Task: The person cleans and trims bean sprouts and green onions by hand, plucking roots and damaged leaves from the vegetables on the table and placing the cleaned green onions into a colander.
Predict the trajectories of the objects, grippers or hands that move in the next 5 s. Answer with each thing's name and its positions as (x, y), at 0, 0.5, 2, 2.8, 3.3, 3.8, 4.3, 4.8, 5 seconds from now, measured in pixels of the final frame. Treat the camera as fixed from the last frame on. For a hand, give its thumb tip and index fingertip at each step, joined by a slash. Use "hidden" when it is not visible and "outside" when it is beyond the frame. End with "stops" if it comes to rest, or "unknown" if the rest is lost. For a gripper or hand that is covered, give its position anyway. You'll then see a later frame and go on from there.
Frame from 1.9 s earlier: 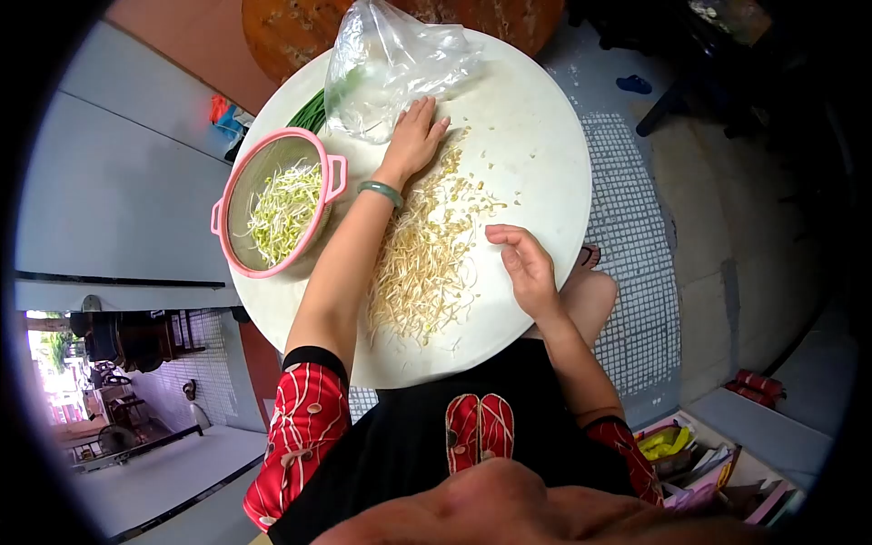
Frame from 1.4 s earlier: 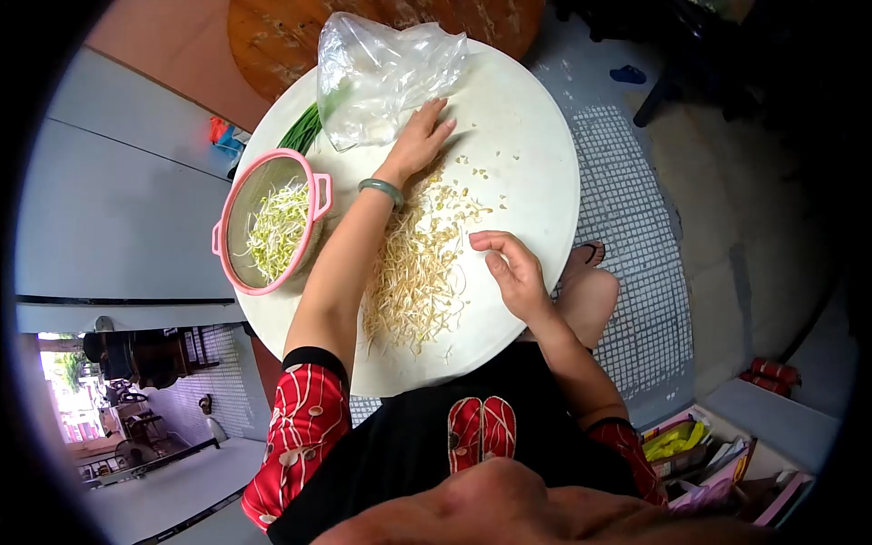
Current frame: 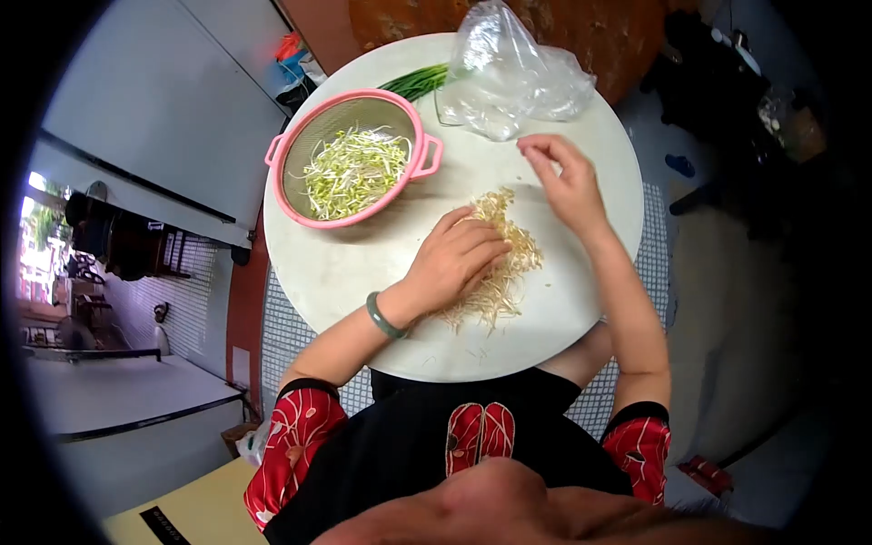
bunch of green onions: (422, 82) (422, 82) (511, 106) (479, 139) (492, 150) (495, 152) (451, 126) (478, 142) (482, 143)
clear plastic bag: (510, 79) (510, 79) (510, 79) (510, 79) (510, 79) (604, 119) (529, 95) (455, 109) (455, 109)
left hand: (494, 260)/(506, 241) (466, 207)/(470, 200) (462, 195)/(474, 184) (473, 222)/(473, 187) (470, 208)/(479, 208) (476, 214)/(482, 214) (461, 204)/(478, 185) (481, 213)/(488, 210) (485, 215)/(482, 219)
right hand: (529, 153)/(524, 146) (458, 96)/(480, 89) (517, 142)/(520, 144) (488, 176)/(493, 186) (487, 179)/(490, 187) (595, 153)/(606, 143) (526, 135)/(529, 126) (493, 148)/(498, 161) (498, 151)/(500, 161)

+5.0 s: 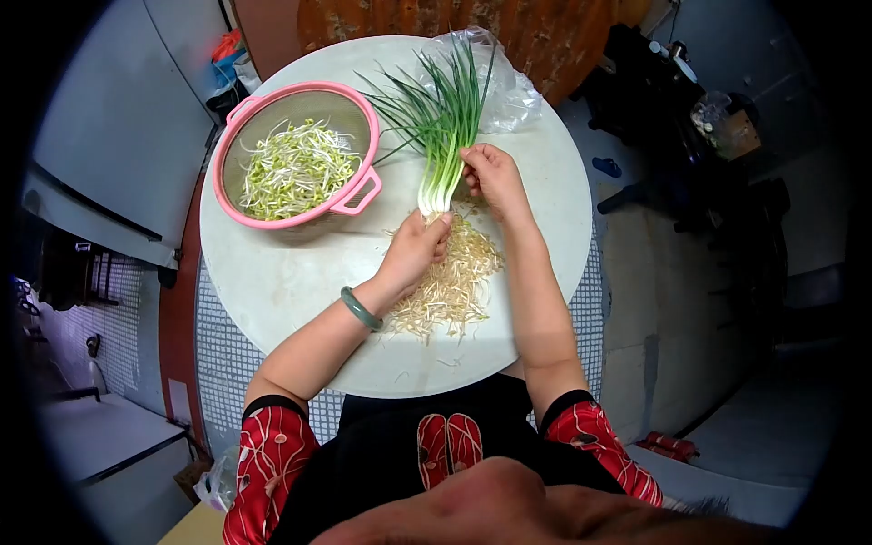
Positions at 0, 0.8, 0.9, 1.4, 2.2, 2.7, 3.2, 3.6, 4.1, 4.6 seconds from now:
left hand: (451, 216)/(447, 221) (446, 211)/(442, 220) (444, 210)/(442, 219) (441, 204)/(442, 214) (445, 209)/(450, 210) (432, 201)/(436, 211) (433, 204)/(430, 212) (443, 212)/(443, 214) (445, 213)/(444, 212) (430, 202)/(427, 212)
right hand: (463, 150)/(463, 161) (466, 161)/(473, 154) (460, 183)/(470, 172) (473, 186)/(485, 179) (463, 153)/(466, 161) (436, 190)/(453, 185) (478, 160)/(468, 156) (452, 161)/(457, 173) (482, 150)/(473, 157) (494, 171)/(485, 175)

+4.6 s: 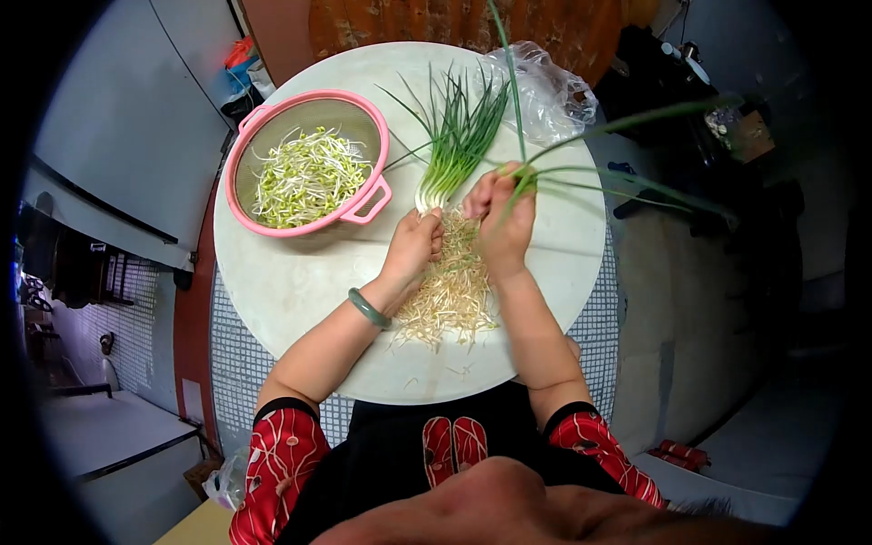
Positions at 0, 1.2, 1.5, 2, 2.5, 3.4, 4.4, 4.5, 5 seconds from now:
bunch of green onions: (456, 150) (473, 149) (473, 149) (470, 151) (468, 149) (466, 151) (483, 154) (485, 155) (490, 153)
left hand: (439, 210)/(437, 220) (449, 215)/(447, 204) (448, 216)/(445, 209) (445, 211)/(445, 204) (449, 211)/(449, 210) (438, 208)/(439, 211) (451, 226)/(447, 216) (453, 227)/(448, 217) (447, 217)/(443, 210)
right hand: (500, 179)/(492, 182) (482, 173)/(477, 175) (485, 174)/(487, 178) (488, 171)/(480, 170) (473, 167)/(468, 178) (495, 165)/(481, 167) (470, 176)/(473, 187) (474, 173)/(475, 183) (504, 162)/(483, 173)

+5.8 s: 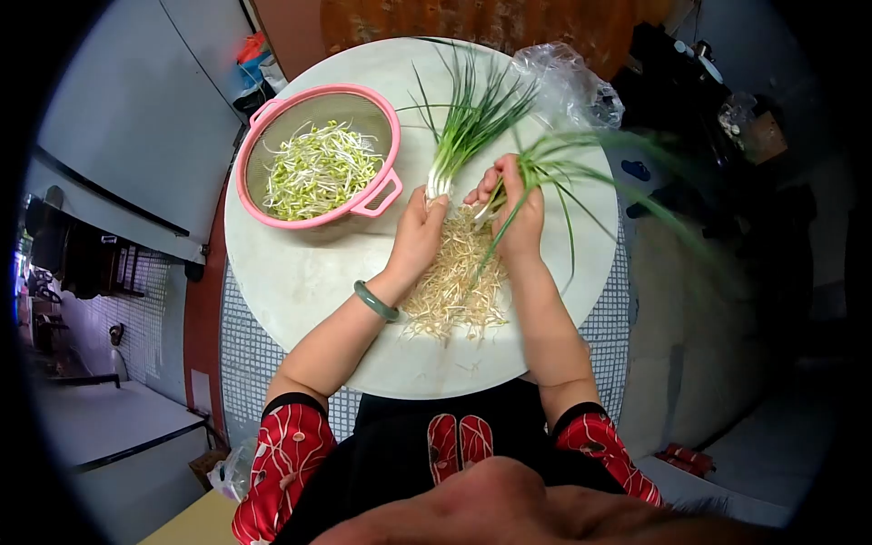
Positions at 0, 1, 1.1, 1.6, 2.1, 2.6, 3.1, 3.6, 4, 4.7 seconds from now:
bunch of green onions: (470, 143) (499, 152) (499, 152) (498, 160) (504, 147) (501, 149) (507, 148) (498, 154) (505, 154) (515, 164)
left hand: (443, 197)/(445, 193) (463, 217)/(458, 199) (461, 217)/(457, 200) (448, 205)/(450, 199) (449, 203)/(454, 199) (462, 207)/(453, 193) (456, 221)/(454, 195) (466, 223)/(460, 204) (465, 216)/(466, 202) (452, 202)/(450, 192)
right hand: (509, 160)/(495, 166) (495, 167)/(493, 171) (500, 162)/(491, 170) (485, 182)/(474, 194) (510, 159)/(494, 161) (501, 160)/(486, 167) (528, 155)/(513, 159) (478, 172)/(480, 187) (489, 170)/(488, 177) (494, 176)/(480, 189)

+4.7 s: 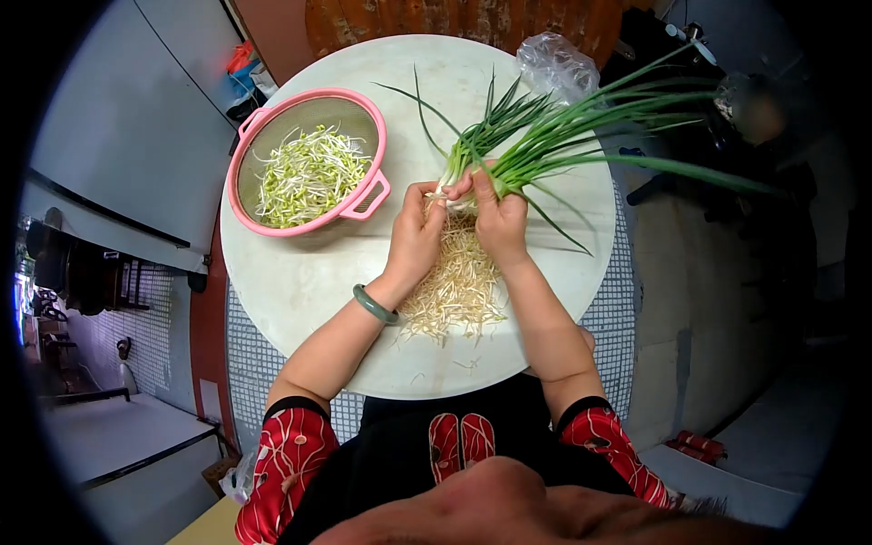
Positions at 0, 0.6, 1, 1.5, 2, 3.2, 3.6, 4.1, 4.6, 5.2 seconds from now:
bunch of green onions: (501, 157) (485, 150) (490, 148) (484, 154) (496, 152) (506, 157) (509, 157) (498, 150) (495, 150) (487, 151)
left hand: (441, 200)/(439, 189) (437, 199)/(438, 190) (443, 207)/(437, 196) (430, 194)/(430, 190) (439, 198)/(434, 192) (440, 200)/(437, 198) (441, 203)/(436, 196) (441, 199)/(431, 186) (456, 212)/(458, 201) (458, 223)/(455, 203)
right hand: (479, 170)/(467, 185) (465, 166)/(465, 176) (471, 166)/(468, 172) (450, 179)/(448, 183) (480, 159)/(464, 176) (490, 154)/(474, 154) (500, 155)/(481, 162) (483, 157)/(477, 162) (471, 167)/(472, 174) (462, 171)/(470, 171)

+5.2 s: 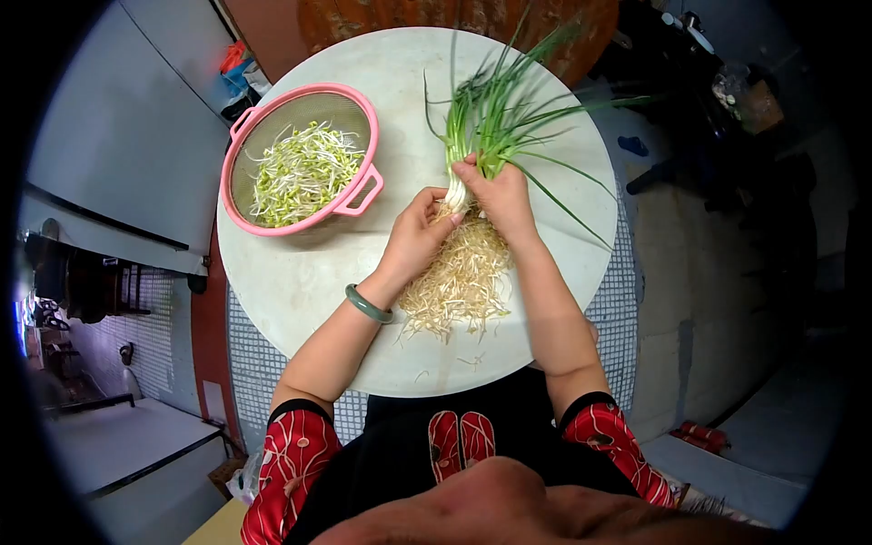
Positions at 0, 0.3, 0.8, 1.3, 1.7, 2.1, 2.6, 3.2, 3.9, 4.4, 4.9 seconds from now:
bunch of green onions: (485, 142) (484, 142) (495, 147) (497, 140) (487, 143) (492, 144) (467, 164) (489, 143) stops
left hand: (458, 216)/(454, 196) (456, 216)/(453, 200) (441, 197)/(438, 187) (447, 197)/(446, 186) (453, 207)/(452, 196) (442, 196)/(442, 188) (428, 186)/(434, 182) (452, 206)/(444, 192) (436, 193)/(434, 187) (451, 202)/(445, 189) (446, 201)/(443, 189)
right hand: (460, 162)/(468, 162) (470, 163)/(474, 175) (470, 160)/(452, 175) (504, 141)/(502, 148) (471, 157)/(471, 169) (471, 158)/(467, 169) (431, 199)/(427, 196) (472, 157)/(472, 169) (469, 160)/(455, 174) (476, 151)/(473, 162) (470, 157)/(466, 168)

